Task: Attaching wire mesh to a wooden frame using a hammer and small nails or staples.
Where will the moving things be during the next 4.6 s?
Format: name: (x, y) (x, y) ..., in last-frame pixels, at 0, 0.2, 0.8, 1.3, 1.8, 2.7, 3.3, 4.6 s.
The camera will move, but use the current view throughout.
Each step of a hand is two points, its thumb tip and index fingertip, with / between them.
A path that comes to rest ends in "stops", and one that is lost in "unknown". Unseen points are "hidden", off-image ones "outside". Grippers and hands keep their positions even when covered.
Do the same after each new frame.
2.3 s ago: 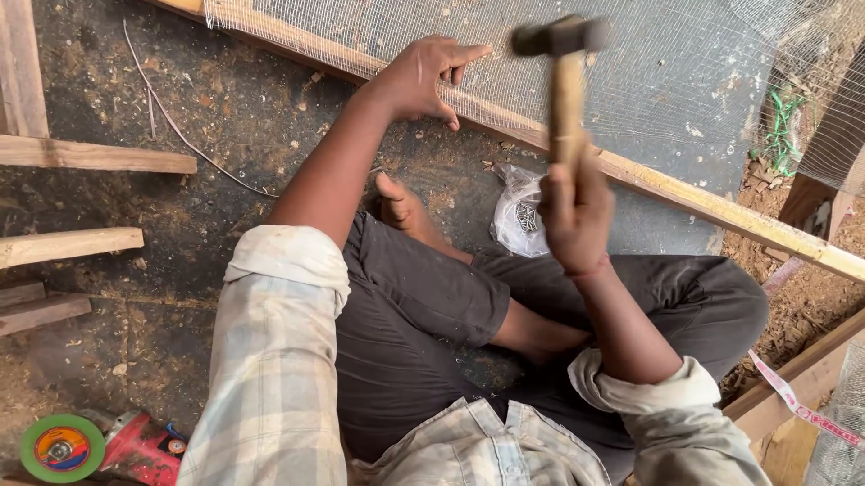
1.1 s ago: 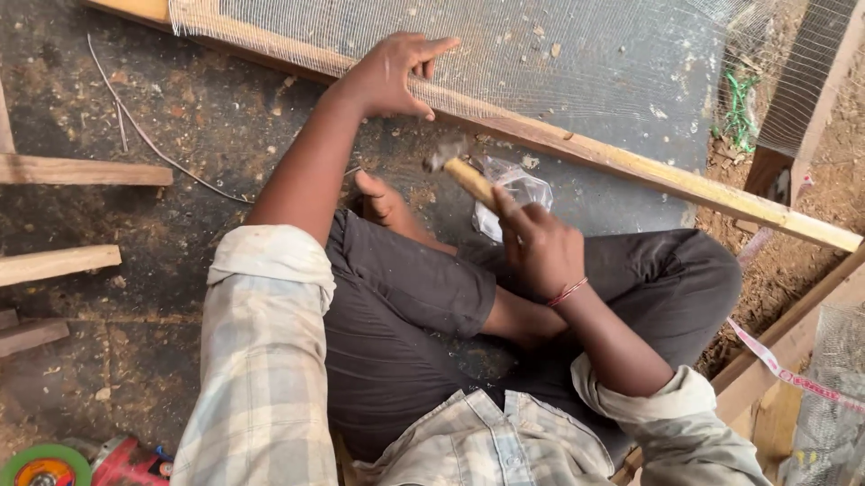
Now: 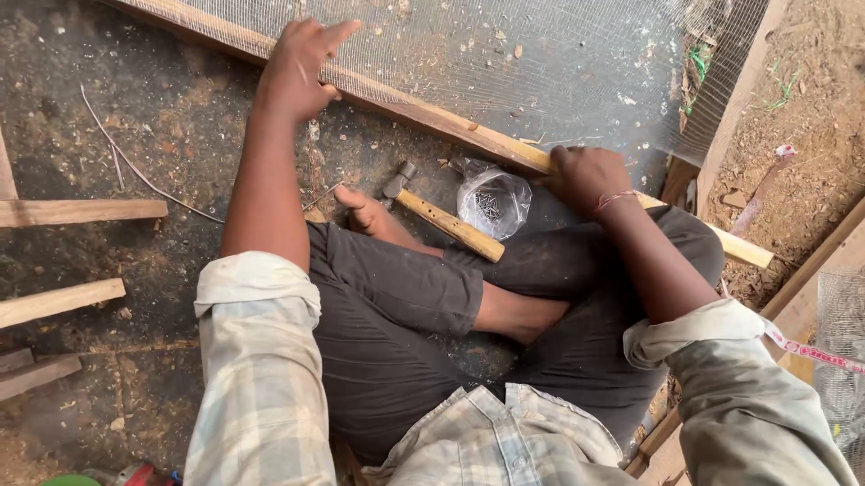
wire mesh sheet: (507, 57) (502, 56) (521, 70) (520, 72) (502, 64) stops
left hand: (338, 94)/(353, 20) (345, 107)/(345, 24) (458, 92)/(474, 40) (460, 108)/(465, 56) (438, 101)/(449, 72) (490, 216)/(484, 215) (481, 183)/(487, 182) (421, 108)/(416, 80)
right hand: (536, 180)/(557, 164) (550, 144)/(576, 116) (660, 166)/(647, 160) (612, 188)/(670, 176) (465, 162)/(452, 113) (477, 156)/(455, 118) (476, 157)/(453, 117) (455, 210)/(461, 166)

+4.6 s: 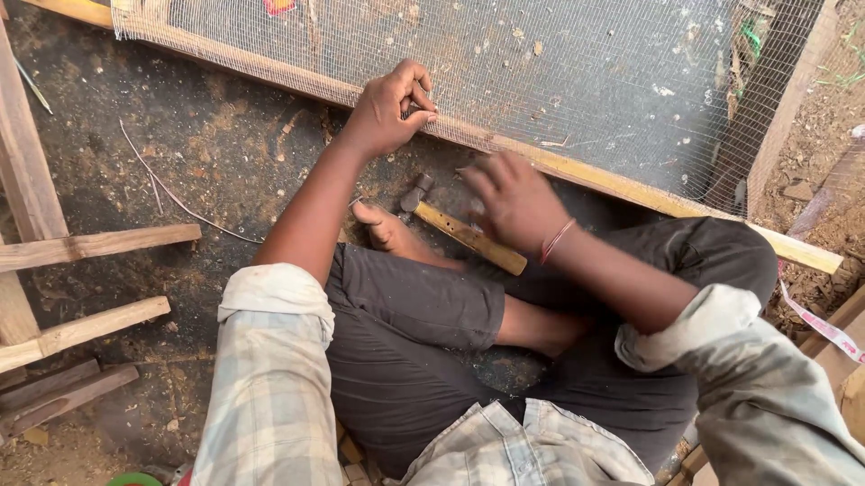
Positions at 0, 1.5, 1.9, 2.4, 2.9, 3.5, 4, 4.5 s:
wooden-handled hammer: (458, 229) (478, 125) (452, 124) (482, 79) (504, 65) (480, 123) (479, 128) (449, 130)
left hand: (432, 115)/(425, 88) (420, 114)/(415, 78) (413, 93)/(433, 56) (410, 95)/(433, 57) (409, 94)/(433, 56) (406, 95)/(430, 58) stops
right hand: (464, 218)/(471, 174) (484, 169)/(491, 114) (478, 148)/(480, 98) (477, 136)/(484, 81) (505, 117)/(507, 105) (495, 137)/(491, 98) (495, 144)/(473, 126) (468, 167)/(459, 114)

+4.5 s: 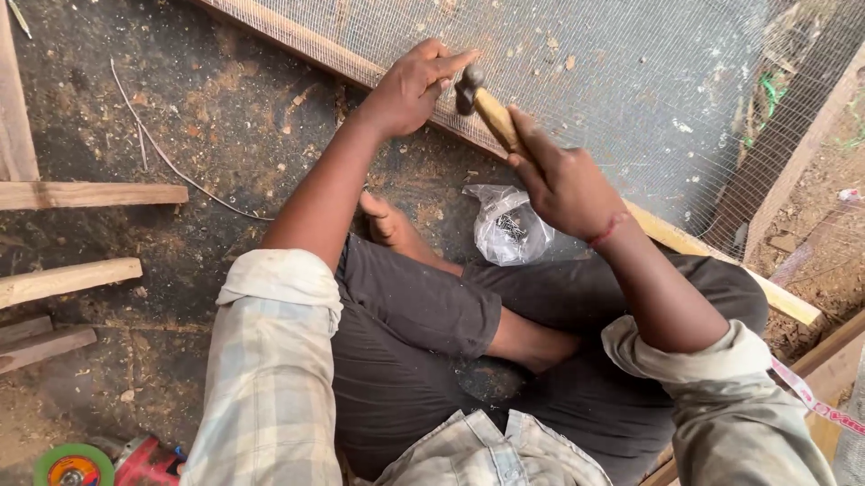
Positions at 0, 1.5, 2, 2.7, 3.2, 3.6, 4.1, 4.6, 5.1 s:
wooden-handled hammer: (500, 124) (501, 138) (451, 204) (462, 225) stops
wooden frame: (470, 131) (470, 131) (470, 131) (472, 112) (486, 80) (495, 78) (526, 85) stops
wire mesh sheet: (551, 65) (551, 65) (551, 65) (528, 47) (530, 19) (546, 14) (558, 19) (570, 9) (562, 23)
left hand: (449, 84)/(479, 50) (451, 75)/(477, 47) (466, 111)/(477, 51) (447, 110)/(473, 39) (448, 57)/(468, 14) (525, 123)/(546, 12) (558, 162)/(616, 49) (598, 138)/(628, 80) (590, 135)/(600, 61)
right hand: (513, 164)/(513, 109) (506, 175)/(514, 117) (477, 242)/(466, 212) (636, 206)/(625, 187) (834, 105)/(783, 138) (800, 195)/(793, 189) (785, 198)/(826, 186) (759, 188)/outside (588, 151)/(603, 84)

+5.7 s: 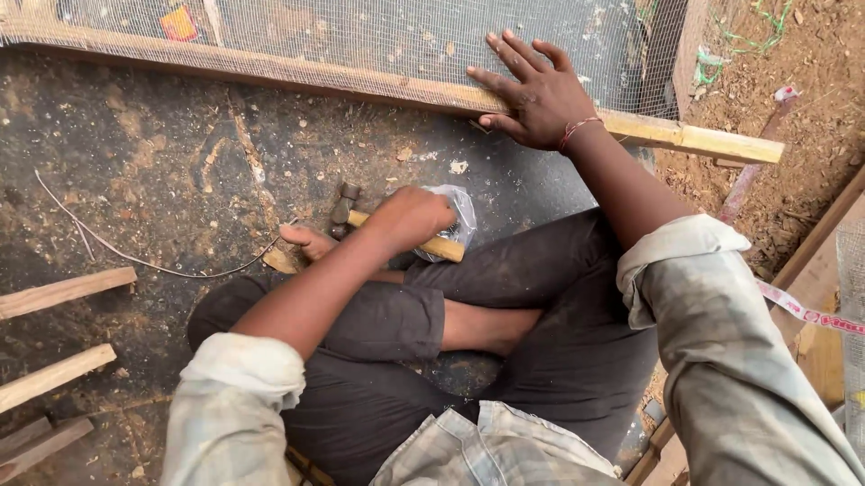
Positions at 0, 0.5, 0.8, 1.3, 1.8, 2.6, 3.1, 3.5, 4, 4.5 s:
wooden-handled hammer: (395, 229) (395, 229) (395, 229) (395, 229) (395, 229) (395, 229) (395, 229) (400, 232) (500, 145) (503, 91)
small nail: hidden hidden hidden (426, 119) (450, 83) (455, 90) stops
left hand: (440, 222)/(442, 226) (443, 218)/(440, 221) (446, 215)/(448, 223) (436, 135)/(426, 118) (451, 86)/(447, 72) (455, 95)/(452, 88) (457, 93)/(456, 82) (456, 92)/(445, 61) (451, 91)/(438, 67) (449, 91)/(432, 61)
right hand: (481, 122)/(471, 71) (478, 133)/(468, 75) (478, 137)/(467, 75) (477, 135)/(470, 77) (482, 138)/(474, 78) (483, 142)/(475, 81) (444, 213)/(443, 169) (421, 258)/(427, 236) (510, 202)/(504, 212) (514, 157)/(501, 163)

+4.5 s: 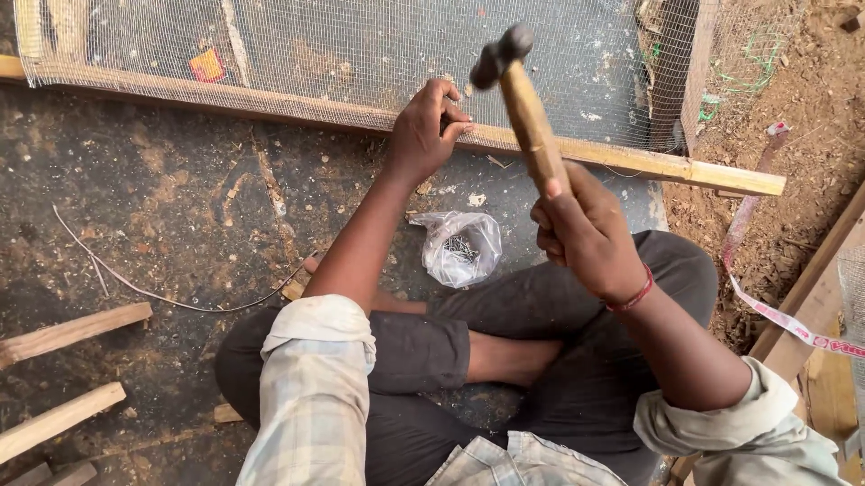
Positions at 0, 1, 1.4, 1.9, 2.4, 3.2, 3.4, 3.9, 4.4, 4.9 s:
wooden-handled hammer: (531, 124) (518, 127) (521, 126) (509, 117) (574, 68) (528, 138) stops
left hand: (467, 123)/(452, 95) (461, 119)/(445, 90) (458, 121)/(442, 66) (446, 110)/(462, 83) (453, 119)/(465, 84) (467, 123)/(464, 123) (466, 114)/(462, 116) (465, 115)/(464, 111) (470, 112)/(456, 117) (468, 110)/(455, 119)
right hand: (547, 185)/(531, 191) (538, 168)/(528, 182) (543, 170)/(534, 185) (529, 182)/(542, 113) (576, 147)/(615, 70) (533, 185)/(550, 132) stops

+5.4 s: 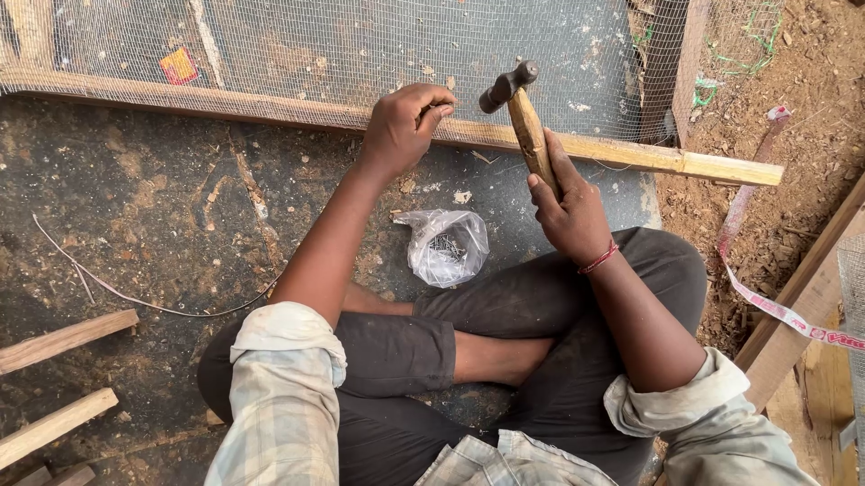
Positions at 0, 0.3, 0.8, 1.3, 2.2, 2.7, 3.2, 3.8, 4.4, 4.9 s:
wooden-handled hammer: (528, 132) (530, 130) (531, 129) (490, 136) (523, 97) (586, 128) (622, 138) (536, 101) (484, 151) (489, 165)
left hand: (447, 105)/(453, 103) (452, 115)/(452, 109) (452, 117)/(452, 115) (445, 122)/(434, 100) (453, 161)/(441, 63) (453, 161)/(444, 61) (451, 165)/(445, 64) (451, 162)/(445, 64) (444, 159)/(447, 64) (443, 155)/(446, 63)
right hand: (531, 179)/(550, 128) (533, 178)/(551, 127) (535, 177)/(553, 126) (505, 187)/(511, 125) (524, 175)/(548, 107) (550, 196)/(594, 147) (567, 206)/(619, 160) (537, 172)/(562, 110) (507, 197)/(497, 148) (511, 209)/(500, 155)

